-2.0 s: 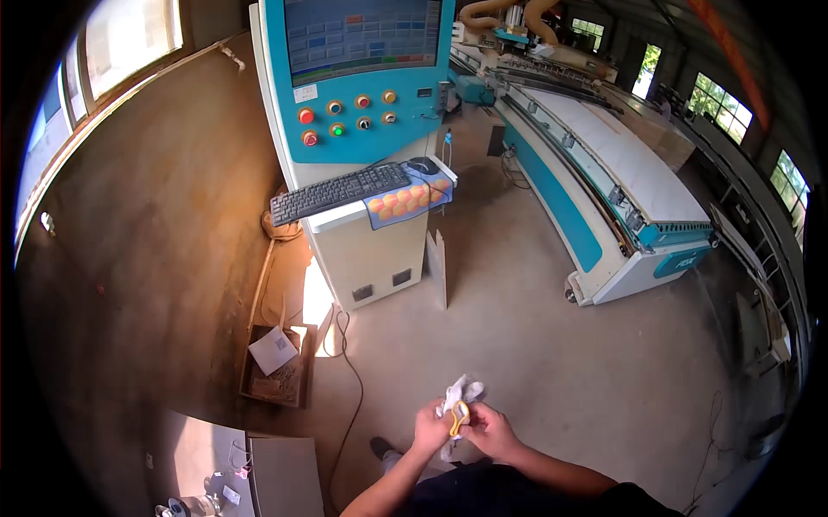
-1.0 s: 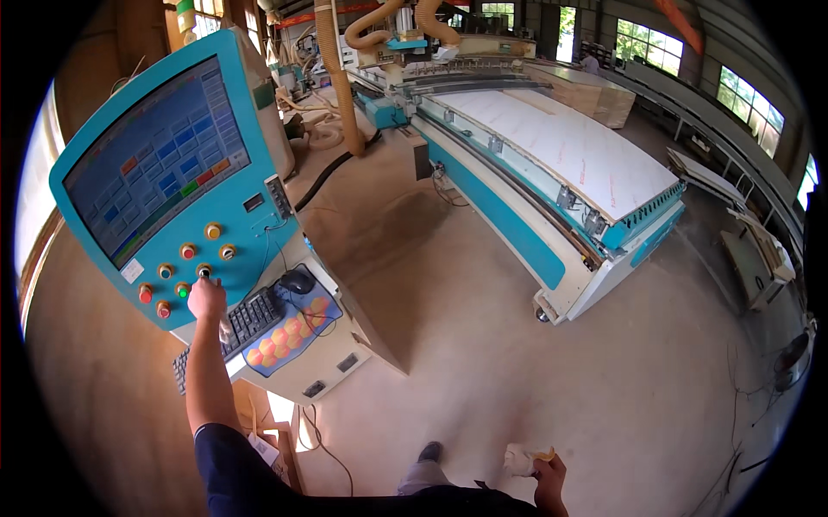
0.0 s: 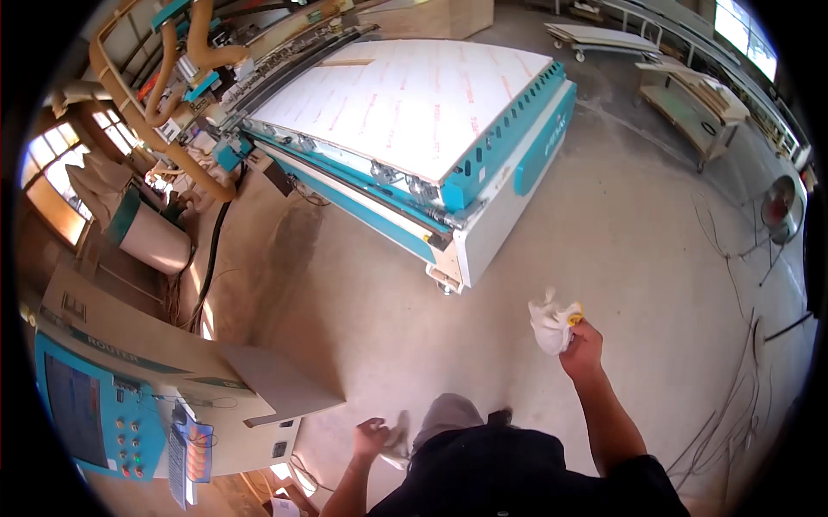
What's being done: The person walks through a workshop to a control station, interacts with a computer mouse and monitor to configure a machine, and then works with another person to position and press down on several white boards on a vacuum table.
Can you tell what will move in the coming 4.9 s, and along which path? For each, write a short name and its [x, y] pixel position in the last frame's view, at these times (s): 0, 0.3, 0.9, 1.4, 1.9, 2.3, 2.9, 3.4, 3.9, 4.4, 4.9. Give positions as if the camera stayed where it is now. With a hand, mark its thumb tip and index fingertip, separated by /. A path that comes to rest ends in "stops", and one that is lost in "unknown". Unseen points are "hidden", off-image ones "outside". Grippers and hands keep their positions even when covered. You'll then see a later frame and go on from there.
white work glove with yellow cuff: [552, 323] [565, 291] [523, 237] [336, 274] [256, 260] [242, 221] [240, 209] [269, 179] [336, 231] [470, 321] [591, 403]
white work glove with yellow cuff: [396, 442] [515, 332] [522, 240] [345, 276] [256, 260] [242, 221] [240, 209] [269, 179] [336, 231] [462, 317] [587, 400]
small white scrap: hidden hidden hidden hidden hidden hidden [279, 112] [302, 164] [360, 279] [448, 427] outside
left hand: [385, 430]/[382, 423] [526, 321]/[527, 305] [526, 236]/[517, 239] [339, 270]/[339, 275] [258, 255]/[260, 261] [239, 222]/[240, 227] [239, 207]/[238, 214] [266, 183]/[265, 183] [325, 235]/[331, 233] [479, 321]/[486, 319] [601, 406]/[604, 400]
right hand: [574, 325]/[561, 309] [588, 284]/[576, 272] [533, 237]/[521, 236] [345, 216]/[337, 215] [276, 170]/[275, 164] [276, 122]/[279, 116] [275, 123]/[277, 117] [298, 164]/[304, 163] [356, 270]/[365, 276] [454, 430]/[456, 425] outside

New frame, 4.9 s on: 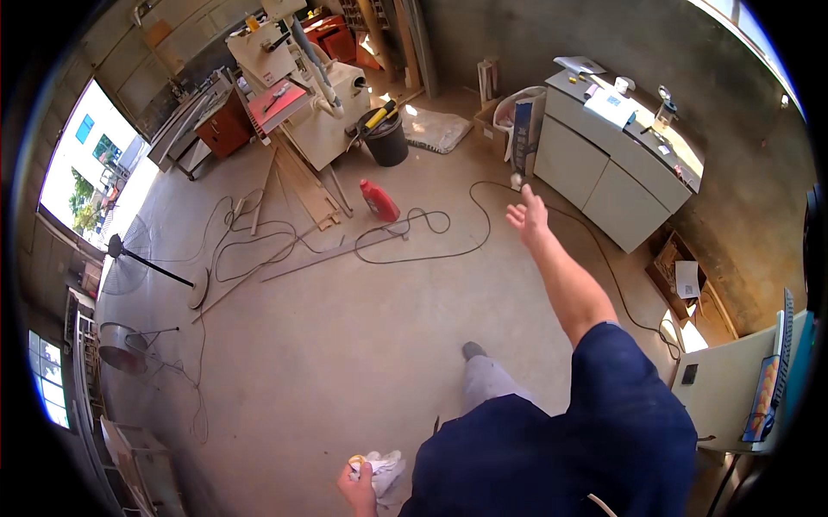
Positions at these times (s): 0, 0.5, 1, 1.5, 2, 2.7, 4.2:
white work glove with yellow cuff: [379, 470] [293, 403] [186, 382] [166, 444] [169, 486] outside hidden
white work glove with yellow cuff: [383, 476] [296, 409] [196, 395] [210, 467] [175, 490] outside hidden
left hand: [370, 465]/[365, 463] [277, 394]/[278, 393] [179, 393]/[184, 388] [201, 473]/[206, 476] [171, 497]/[173, 492] outside unknown
right hand: [504, 209]/[506, 210] [277, 372]/[274, 367] [180, 367]/[187, 372] [160, 435]/[162, 443] [165, 487]/[166, 495] outside unknown

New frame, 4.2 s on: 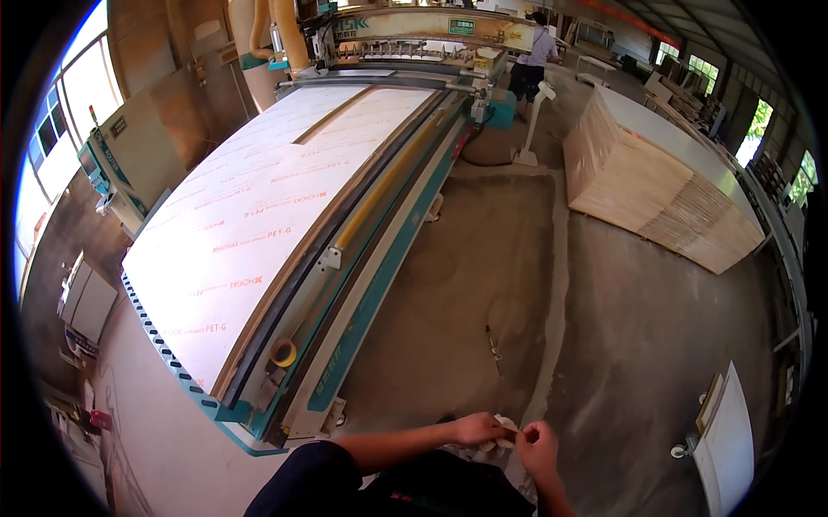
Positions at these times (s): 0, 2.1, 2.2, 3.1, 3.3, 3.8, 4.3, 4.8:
white work glove with yellow cuff: [510, 442] [572, 145] [572, 134] hidden hidden hidden hidden hidden
white work glove with yellow cuff: [494, 442] [579, 160] [575, 153] [578, 120] [576, 107] [544, 84] [538, 77] [526, 67]
left hand: [507, 432]/[498, 439] [586, 153]/[579, 160] [584, 147]/[578, 153] [582, 115]/[581, 118] [579, 103]/[578, 104] [547, 84]/[546, 86] [535, 78]/[534, 80] [533, 72]/[533, 75]
right hand: [517, 436]/[524, 435] [566, 150]/[560, 143] [574, 125]/[561, 127] [563, 117]/[562, 116] [560, 104]/[557, 104] [552, 81]/[552, 84] [539, 75]/[540, 78] [531, 66]/[531, 68]

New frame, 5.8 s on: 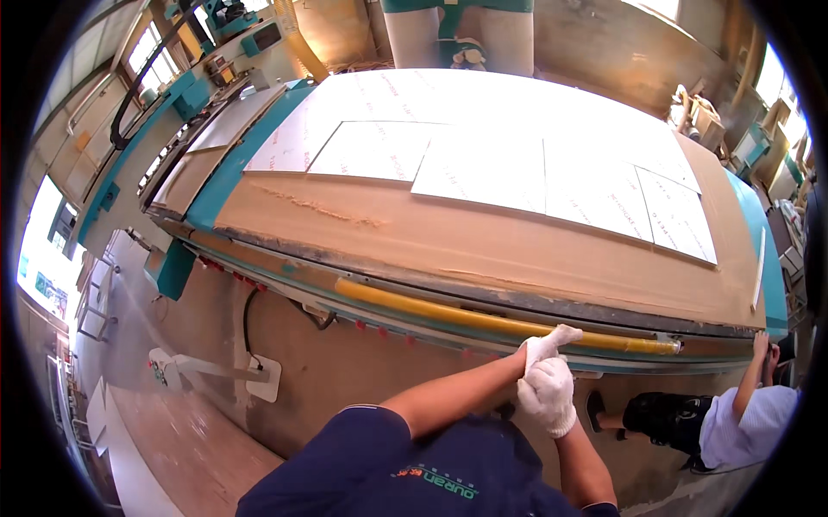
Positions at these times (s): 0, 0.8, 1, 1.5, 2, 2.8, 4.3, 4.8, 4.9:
white PET-G board panel: [677, 216] [677, 216] [677, 216] [677, 216] [673, 211] [673, 218] [690, 264] stops
left hand: [572, 334]/[574, 357] [624, 239]/[634, 230] [603, 231]/[606, 224] [584, 229]/[576, 223] [645, 260]/[646, 242] [655, 252]/[649, 233] [666, 259]/[651, 235] stops
right hand: [522, 383]/[532, 388] [598, 322]/[604, 327] [592, 314]/[599, 315] [630, 250]/[629, 235] [657, 241]/[668, 230] [694, 251]/[698, 244] [706, 248]/[709, 232] [667, 232]/[666, 216] [688, 235]/[688, 223]

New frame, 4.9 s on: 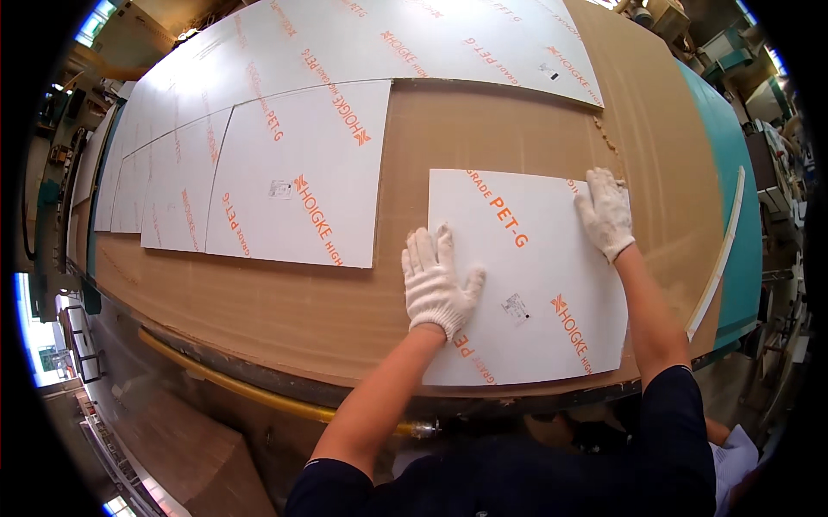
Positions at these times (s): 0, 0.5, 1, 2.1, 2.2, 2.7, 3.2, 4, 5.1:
white PET-G board panel: [528, 278] [531, 278] [530, 286] [550, 292] [562, 289] [573, 283] [569, 272] [560, 276] [574, 304]
left hand: [476, 269]/[436, 227] [481, 354]/[467, 302] [479, 373]/[468, 310] [472, 285]/[479, 241] [480, 286]/[486, 241] [566, 293]/[567, 240] [566, 295]/[564, 241] [567, 295]/[566, 242] [508, 332]/[480, 285]
right hand: [561, 199]/[570, 171] [511, 208]/[523, 171] [502, 201]/[517, 165] [557, 341]/[586, 307] [605, 332]/[638, 301] [596, 188]/[611, 146] [596, 208]/[612, 160] [624, 199]/[634, 172] [630, 362]/[651, 345]

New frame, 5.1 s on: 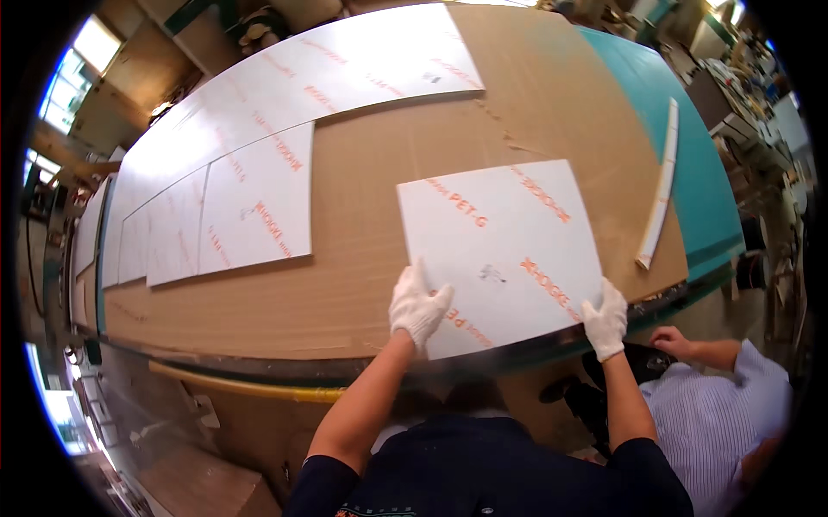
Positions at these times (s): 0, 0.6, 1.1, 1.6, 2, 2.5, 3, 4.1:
white PET-G board panel: [502, 256] [536, 257] stops
white PET-G board panel: [256, 204] [284, 198] [294, 208] [324, 271] [325, 272] [320, 281] [329, 307] [324, 311]
left hand: [446, 289]/[416, 257] [239, 257]/[223, 241] [237, 250]/[222, 248] [265, 287]/[243, 270] [267, 279]/[247, 266] [267, 293]/[246, 277] [280, 324]/[257, 299] [275, 229]/[260, 201]
right hand: [587, 303]/[604, 282] [341, 265]/[351, 236] [355, 259]/[361, 233] [307, 322]/[310, 285] [299, 320]/[301, 284] [391, 318]/[404, 288] [268, 262]/[275, 227] [280, 252]/[280, 228]

